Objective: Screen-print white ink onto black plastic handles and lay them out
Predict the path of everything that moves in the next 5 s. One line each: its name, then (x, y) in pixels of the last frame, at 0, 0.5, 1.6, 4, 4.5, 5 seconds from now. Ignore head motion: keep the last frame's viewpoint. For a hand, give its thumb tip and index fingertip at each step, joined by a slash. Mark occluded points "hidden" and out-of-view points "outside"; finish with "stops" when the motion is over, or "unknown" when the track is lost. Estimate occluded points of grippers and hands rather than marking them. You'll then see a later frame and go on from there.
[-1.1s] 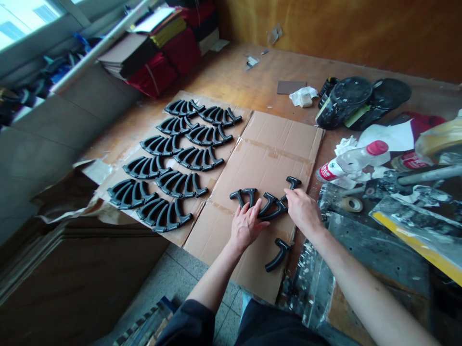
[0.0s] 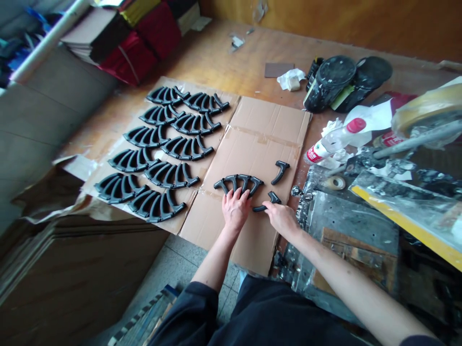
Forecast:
fan-shaped bunch of black handles: (239, 185) (241, 185) (246, 99) (247, 105) stops
black plastic handle: (268, 204) (262, 195) (261, 104) hidden hidden hidden
left hand: (249, 199)/(249, 191) (256, 204)/(248, 191) (256, 111)/(250, 106) (328, 160)/(315, 138) (344, 147)/(328, 131) unknown
right hand: (267, 210)/(263, 208) (264, 202)/(257, 196) (261, 220)/(251, 210) unknown

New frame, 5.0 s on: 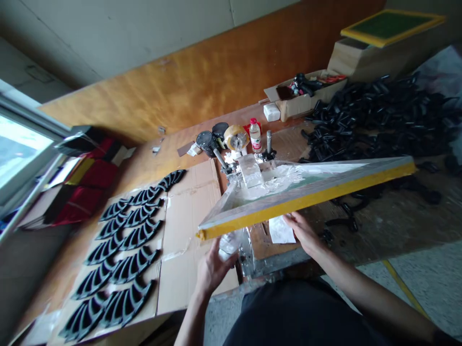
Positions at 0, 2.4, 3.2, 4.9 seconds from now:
black plastic handle: (220, 244) (220, 244) (246, 262) (248, 256)
white wiping cloth: (282, 230) hidden (252, 246) (302, 160)

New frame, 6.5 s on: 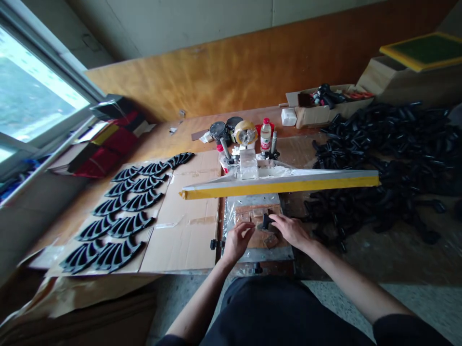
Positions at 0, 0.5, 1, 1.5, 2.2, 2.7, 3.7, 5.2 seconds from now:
black plastic handle: (268, 223) (251, 223) hidden hidden hidden (247, 225) hidden (239, 238)
yellow-edged printing screen frame: (271, 180) (271, 179) (265, 224) (265, 223) (264, 222) (269, 194) (266, 181) (266, 181)
ink-covered squeegee: (248, 164) (248, 164) (248, 164) (252, 200) (260, 226) (248, 163) stops
left hand: (254, 228)/(257, 227) (208, 185)/(218, 181) (217, 215)/(228, 212) (235, 230)/(232, 220) (234, 229)/(232, 220) (202, 190)/(218, 188) unknown
right hand: (276, 222)/(269, 215) (258, 222)/(251, 214) unknown

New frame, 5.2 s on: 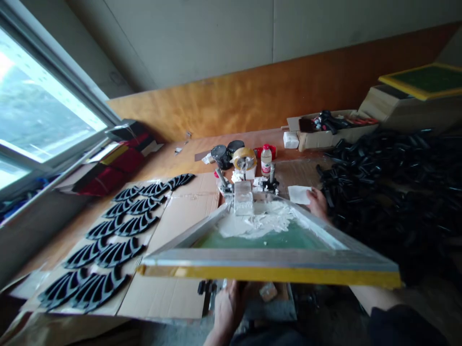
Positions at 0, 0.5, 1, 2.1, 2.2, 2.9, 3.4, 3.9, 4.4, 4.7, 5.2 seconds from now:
black plastic handle: (230, 285) (234, 291) (230, 300) (234, 298) (230, 302) (277, 269) (263, 265) (249, 267) hidden hidden hidden
white wiping cloth: hidden (240, 263) (234, 270) (294, 192) (284, 186) hidden hidden hidden hidden hidden hidden
yellow-edged printing screen frame: (260, 235) (260, 235) (260, 235) (260, 235) (260, 235) (260, 235) (260, 235) (261, 234) (253, 290) (258, 271) (258, 269)
ink-covered squeegee: (243, 198) (243, 198) (243, 198) (243, 198) (243, 198) (243, 198) (243, 198) (243, 198) (243, 198) (245, 231) (257, 280)
black plastic handle: hidden hidden hidden hidden hidden (333, 210) (285, 253) (295, 236) stops
left hand: (245, 285)/(242, 284) (239, 303)/(232, 302) (238, 303)/(233, 299) (235, 300)/(232, 304) (234, 300)/(232, 305) (283, 271)/(279, 264) (265, 265)/(266, 259) (194, 238)/(204, 233) (204, 268)/(218, 258) (226, 271)/(225, 256) (226, 270)/(226, 257)

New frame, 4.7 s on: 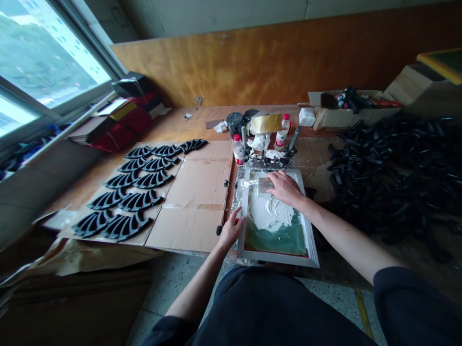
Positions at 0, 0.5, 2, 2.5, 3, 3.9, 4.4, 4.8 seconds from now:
yellow-edged printing screen frame: (275, 215) (274, 215) (298, 168) (298, 168) (283, 213) (275, 214) (277, 216) (305, 170)
ink-covered squeegee: (266, 185) (276, 220) (268, 152) (268, 152) (268, 152) (267, 212) (265, 183) (268, 152)
right hand: (269, 190)/(267, 180) (275, 220)/(275, 223) (304, 207)/(307, 205) (281, 216)/(272, 211) (309, 193)/(303, 189) (274, 216)/(267, 218) (270, 180)/(267, 167) (287, 198)/(290, 202)

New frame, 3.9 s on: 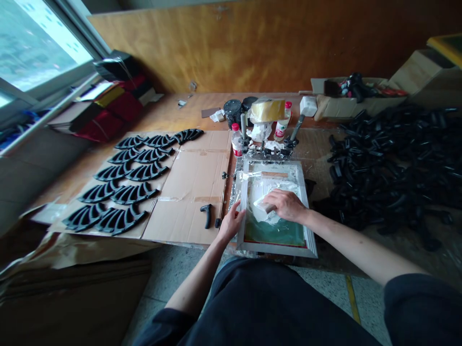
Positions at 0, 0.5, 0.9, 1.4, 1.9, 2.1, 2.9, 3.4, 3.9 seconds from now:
yellow-edged printing screen frame: (275, 207) (278, 209) (312, 161) (295, 158) (295, 158) (295, 158) (303, 180) (274, 207) (274, 207)
ink-covered squeegee: (267, 206) (266, 175) (269, 142) (269, 142) (269, 142) (269, 142) (269, 142) (269, 142) (269, 217)
black plastic handle: hidden hidden (270, 206) (222, 212) (201, 215) stops
black plastic handle: hidden hidden hidden hidden (337, 203) (326, 194) hidden hidden hidden
left hand: (244, 211)/(241, 202) (241, 204)/(241, 196) (226, 161)/(240, 160) (228, 210)/(231, 218) (204, 219)/(198, 224) (210, 214)/(209, 219) (222, 169)/(239, 169) (242, 213)/(239, 203) (242, 213)/(240, 205)
right hand: (274, 209)/(267, 211) (271, 173)/(268, 159) (287, 191)/(290, 194) (292, 204)/(287, 205) (330, 205)/(332, 202) (312, 193)/(318, 192) (260, 214)/(255, 209) (271, 179)/(272, 165) (277, 216)/(273, 221)

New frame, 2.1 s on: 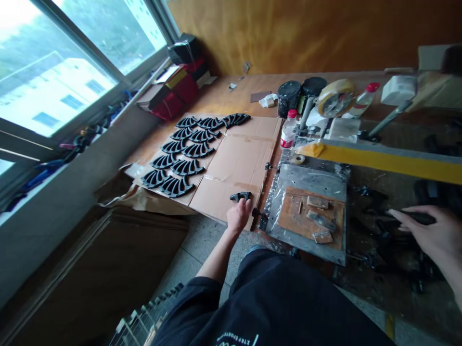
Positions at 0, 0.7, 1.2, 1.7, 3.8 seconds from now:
yellow-edged printing screen frame: (379, 157) (392, 194) (321, 212) (319, 211) (386, 170)
ink-covered squeegee: (344, 130) (344, 130) (344, 130) (322, 225) (325, 137)
black plastic handle: (414, 218) hidden hidden hidden (232, 200)
left hand: (250, 202)/(247, 206) (289, 162)/(305, 164) (285, 210)/(282, 199) (284, 210)/(283, 201) (233, 207)/(232, 203)
right hand: (389, 211)/(397, 211) (305, 217)/(300, 209) (331, 181)/(337, 164) (331, 226)/(323, 229) (382, 204)/(384, 199)

